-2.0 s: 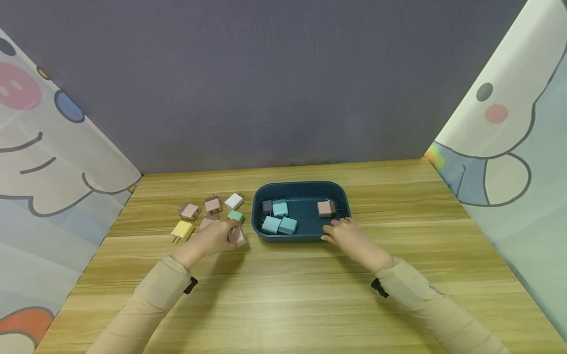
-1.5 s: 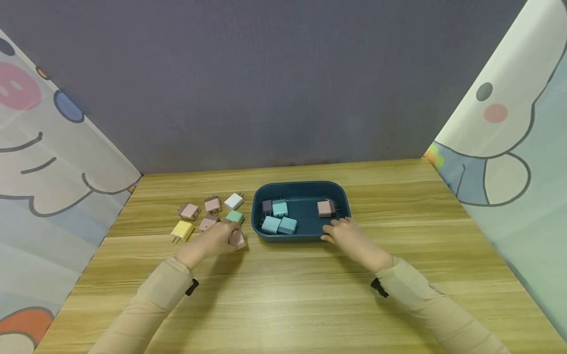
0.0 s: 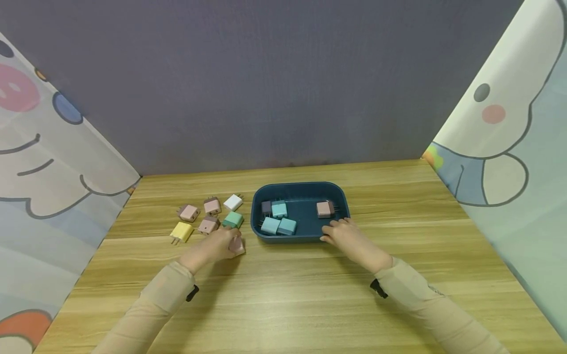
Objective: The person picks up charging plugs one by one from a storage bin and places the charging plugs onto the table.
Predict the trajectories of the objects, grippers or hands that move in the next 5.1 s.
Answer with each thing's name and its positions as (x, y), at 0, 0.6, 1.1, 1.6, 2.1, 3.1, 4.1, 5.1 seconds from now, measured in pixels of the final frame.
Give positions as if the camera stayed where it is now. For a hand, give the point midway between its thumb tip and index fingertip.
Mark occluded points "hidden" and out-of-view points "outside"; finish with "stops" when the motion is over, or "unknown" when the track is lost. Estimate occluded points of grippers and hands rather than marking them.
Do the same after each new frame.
left hand: (234, 249) (233, 250) (233, 250) (234, 248) (237, 236) (254, 216) (277, 215) (293, 226)

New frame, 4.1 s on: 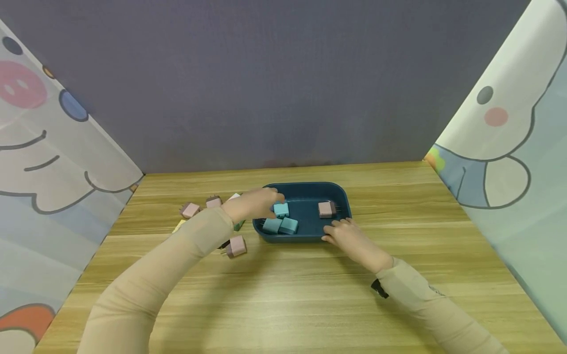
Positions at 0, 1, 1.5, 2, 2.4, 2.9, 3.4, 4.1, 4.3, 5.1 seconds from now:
teal blue charging plug: (289, 226) (289, 226) (292, 225) (293, 228) (293, 229) (292, 228) (292, 226) (295, 217) (293, 215) (288, 213)
left hand: (279, 214) (295, 226) (294, 230) (294, 233) (294, 233) (294, 233) (293, 233) (295, 224) (295, 221) (289, 219)

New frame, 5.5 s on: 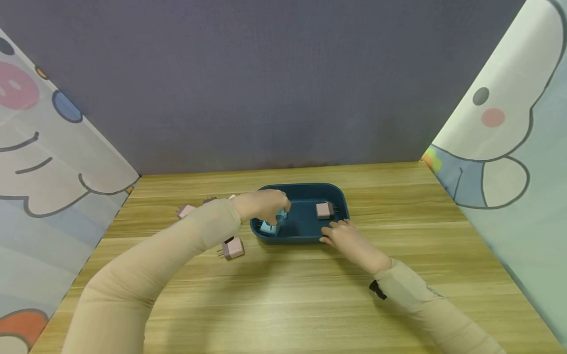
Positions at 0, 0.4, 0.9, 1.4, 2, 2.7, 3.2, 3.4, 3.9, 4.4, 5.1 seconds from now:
teal blue charging plug: (281, 216) (272, 215) (260, 217) (249, 219) (236, 223) (219, 231) (210, 236) (207, 238) (204, 245) (201, 249) (200, 251)
left hand: (281, 222) (273, 222) (261, 223) (247, 224) (233, 227) (216, 235) (207, 240) (205, 244) (200, 250) (196, 256) (196, 257)

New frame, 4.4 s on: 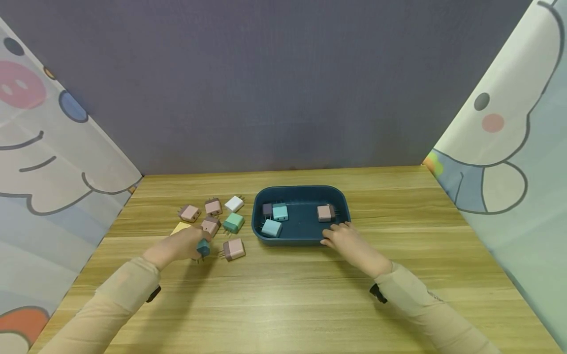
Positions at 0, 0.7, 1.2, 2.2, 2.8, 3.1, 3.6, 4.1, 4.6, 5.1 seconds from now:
left hand: (198, 256) (198, 257) (197, 258) (199, 257) (202, 247) (208, 238) (224, 228) (240, 216) (258, 206) (273, 200)

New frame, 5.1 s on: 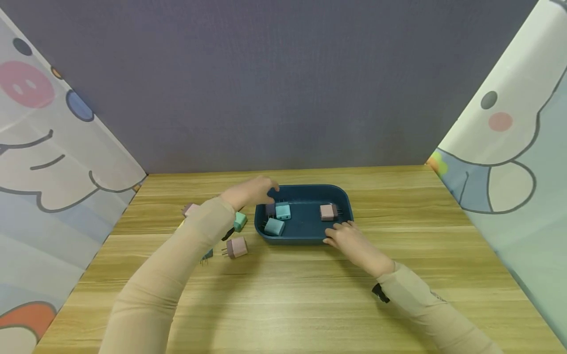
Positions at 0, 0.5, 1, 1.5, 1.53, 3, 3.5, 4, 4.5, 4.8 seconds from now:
left hand: (276, 199) (288, 197) (294, 198) (294, 203) (294, 204) (287, 217) (290, 212) (291, 209) stops

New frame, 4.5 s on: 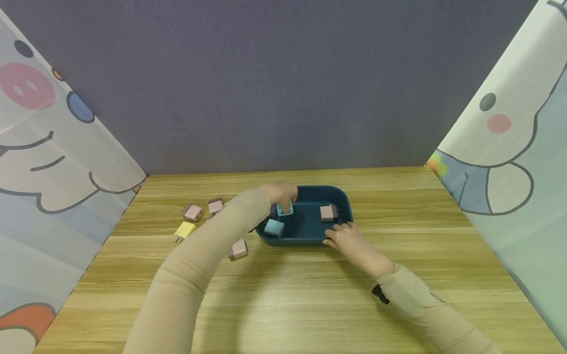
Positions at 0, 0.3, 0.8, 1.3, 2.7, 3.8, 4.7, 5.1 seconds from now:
light turquoise charging plug: (284, 208) (283, 206) (282, 205) (276, 204) (245, 202) (222, 209) (204, 220) (196, 225)
left hand: (290, 209) (288, 207) (287, 205) (281, 205) (244, 206) (220, 213) (201, 225) (193, 229)

